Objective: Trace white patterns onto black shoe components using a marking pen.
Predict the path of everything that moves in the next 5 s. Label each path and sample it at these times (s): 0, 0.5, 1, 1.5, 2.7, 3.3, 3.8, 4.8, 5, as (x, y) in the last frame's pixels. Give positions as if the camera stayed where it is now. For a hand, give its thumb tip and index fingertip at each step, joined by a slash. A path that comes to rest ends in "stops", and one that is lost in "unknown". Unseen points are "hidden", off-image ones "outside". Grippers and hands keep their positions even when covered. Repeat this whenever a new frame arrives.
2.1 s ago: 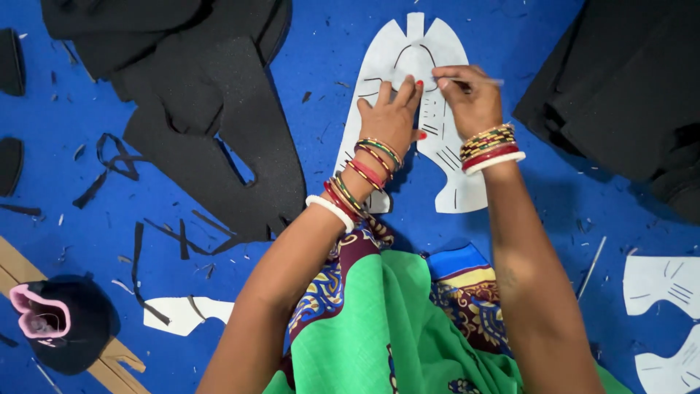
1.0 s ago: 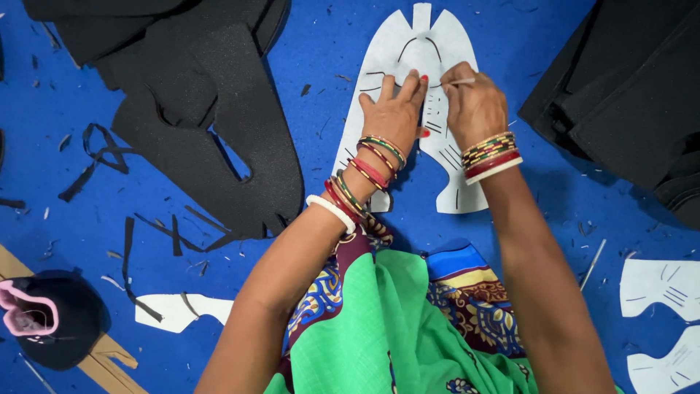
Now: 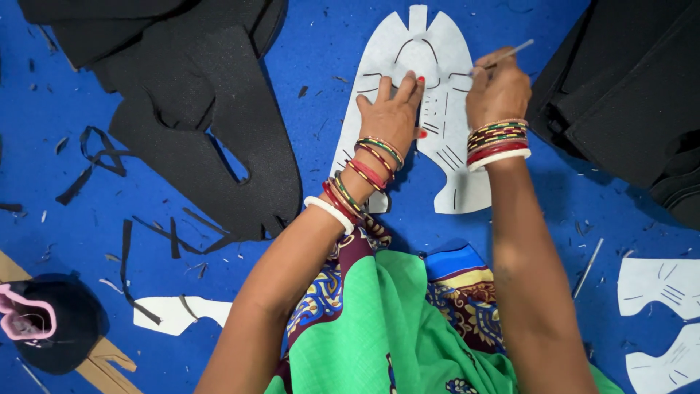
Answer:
thin marking pen: (503, 57) (465, 32) (466, 55) (429, 39) (469, 54) (466, 52) (438, 50) (402, 40) (398, 39)
left hand: (418, 130)/(419, 77) (419, 129)/(420, 82) (415, 121)/(418, 78) (419, 122)/(418, 93) (397, 212)/(371, 149) (380, 193)/(375, 163) (373, 145)/(387, 115) (374, 140)/(383, 111) (376, 138)/(383, 111)
right hand: (476, 64)/(480, 62) (438, 38)/(444, 37) (445, 59)/(448, 57) (406, 54)/(410, 50) (436, 52)/(441, 48) (434, 53)/(437, 48) (413, 62)/(416, 59) (380, 54)/(382, 51) (376, 54)/(376, 52)

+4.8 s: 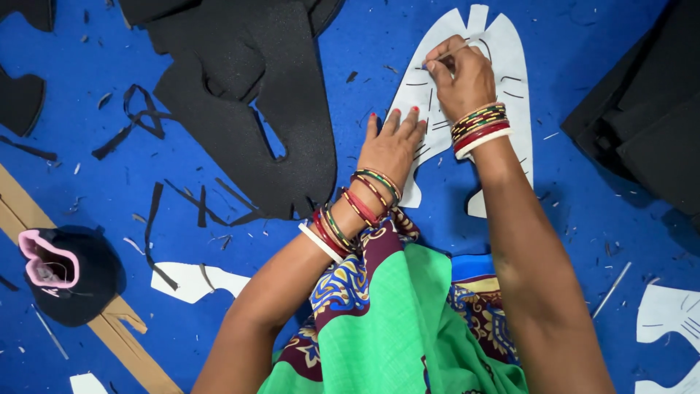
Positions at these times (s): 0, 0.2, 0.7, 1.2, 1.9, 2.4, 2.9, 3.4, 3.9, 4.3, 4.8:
white shoe pattern template: (435, 103) (435, 103) (435, 103) (461, 118) (504, 227) (515, 223) (495, 225) (503, 227) (506, 230) (513, 241) (675, 302)
thin marking pen: (454, 51) (451, 49) (494, 74) (555, 151) (566, 282) (558, 283) (542, 285) (541, 290) (541, 292) (561, 318) outside
black shoe upper piece: hidden hidden hidden (416, 195) outside outside stops
black shoe upper piece: (255, 109) (255, 109) (255, 109) (255, 109) (255, 109) (255, 109) (251, 118) (274, 130) (465, 114) (498, 120) (488, 128)
left hand: (410, 148)/(423, 120) (412, 146)/(423, 119) (409, 147)/(424, 119) (401, 133)/(397, 98) unknown
right hand: (430, 63)/(432, 61) (426, 63)/(426, 60) (470, 78)/(470, 73) (503, 157)/(541, 149) (545, 273)/(564, 266) (542, 272)/(559, 264) (536, 270)/(554, 264) (541, 271)/(558, 270) (542, 272)/(559, 269) (556, 295)/(567, 296) outside

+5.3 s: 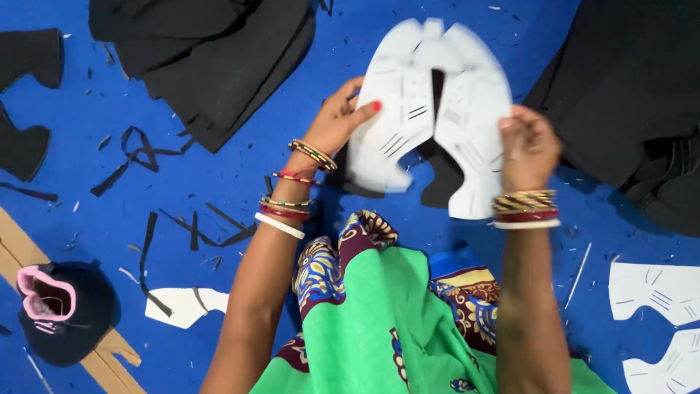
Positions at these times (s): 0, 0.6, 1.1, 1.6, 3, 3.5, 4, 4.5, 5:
thin marking pen: (552, 216) (482, 134) (478, 137) (475, 140) (472, 159) (471, 117) (471, 72) (470, 65) (479, 65)
left hand: (373, 105)/(377, 85) (373, 114)/(363, 93) (373, 116)/(362, 94) (372, 115)/(362, 93) (427, 107)/(432, 72) (429, 130)/(430, 72) stops
right hand: (505, 120)/(512, 114) (478, 119)/(484, 114) (477, 122)/(484, 116) (475, 126)/(482, 120) (458, 155)/(474, 141) (483, 133)/(484, 121) (450, 75)/(453, 73) (453, 71)/(457, 71) (457, 70)/(459, 70)

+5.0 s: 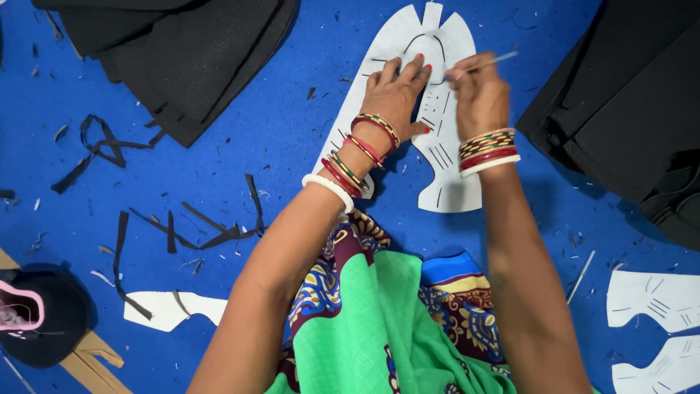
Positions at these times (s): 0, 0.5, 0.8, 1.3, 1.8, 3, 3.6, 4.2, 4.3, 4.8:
thin marking pen: (483, 65) (490, 61) (508, 61) (486, 31) (471, 40) (483, 33) (483, 59) (485, 57) (484, 58) (467, 50)
left hand: (422, 134)/(428, 68) (422, 134)/(428, 68) (421, 134)/(428, 68) (423, 135)/(428, 69) (422, 135)/(427, 69) (426, 136)/(430, 69) (386, 184)/(362, 120) (384, 203)/(377, 155) (386, 201)/(377, 156) (371, 137)/(397, 102)
right hand: (458, 69)/(461, 69) (468, 65)/(472, 65) (484, 66)/(488, 65) (460, 36)/(462, 35) (451, 44)/(456, 43) (453, 33)/(457, 30) (462, 52)/(463, 50) (464, 49)/(465, 47) (462, 49)/(463, 47) (440, 51)/(443, 50)

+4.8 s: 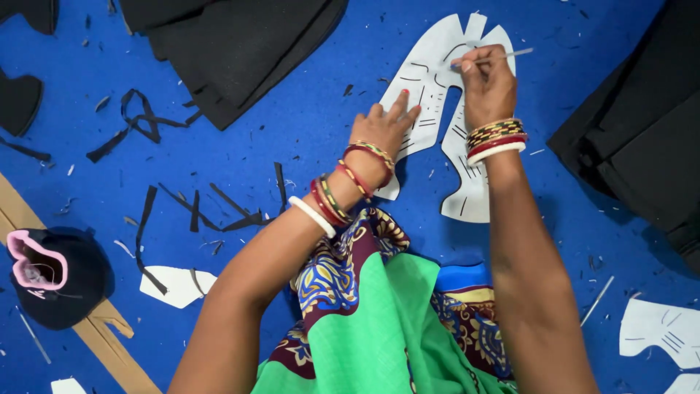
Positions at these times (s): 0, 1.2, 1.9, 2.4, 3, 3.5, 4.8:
white shoe pattern template: (442, 112) (442, 112) (442, 112) (442, 112) (512, 216) (499, 281) hidden
thin marking pen: (494, 58) (478, 30) (459, 50) (536, 156) hidden hidden hidden
black shoe upper piece: hidden hidden hidden hidden (470, 86) outside outside
stack of black shoe uppers: (232, 44) (232, 44) (232, 44) (232, 44) (232, 44) (232, 44) (210, 43)
left hand: (391, 135)/(420, 103) (403, 127)/(422, 99) (402, 126)/(422, 97) (401, 124)/(423, 102) (419, 109)/(410, 97) outside (299, 88)/outside
right hand: (468, 57)/(471, 56) (449, 42)/(453, 41) (444, 52)/(447, 52) (522, 154)/(521, 144) (539, 246)/(568, 248) (523, 299)/(554, 293) unknown

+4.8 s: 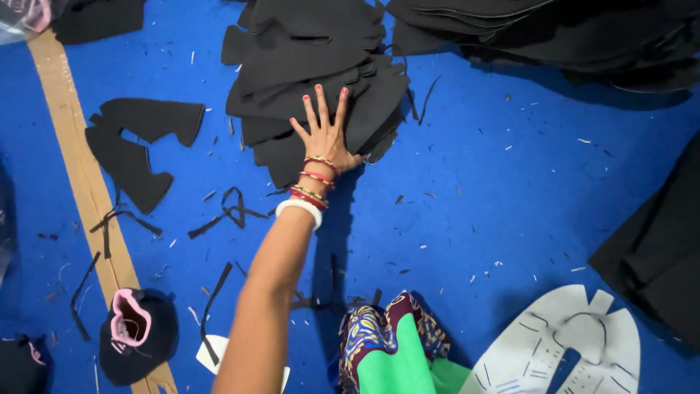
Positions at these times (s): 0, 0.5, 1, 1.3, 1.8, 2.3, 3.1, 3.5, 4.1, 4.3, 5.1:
white shoe pattern template: hidden hidden (542, 332) (549, 331) (546, 341) (555, 340) (625, 387) (577, 318) (494, 200) (478, 211) (487, 210)
thin marking pen: hidden hidden hidden hidden outside outside outside outside (592, 252) (556, 260) (555, 263)
black shoe upper piece: hidden hidden hidden hidden (377, 235) (394, 307) (479, 211) (508, 214) (490, 207) stops
stack of black shoe uppers: (319, 115) (314, 107) (318, 163) (328, 199) (329, 196) (330, 168) stops
left hand: (362, 160)/(343, 89) (329, 146)/(333, 80) (341, 176)/(342, 150) (407, 240)/(368, 195) (329, 190)/(330, 148) (424, 232)/(422, 215) (444, 164)/(439, 140) (473, 170)/(482, 157) (432, 202)/(446, 202) (432, 222)/(429, 204) (440, 220)/(429, 198)

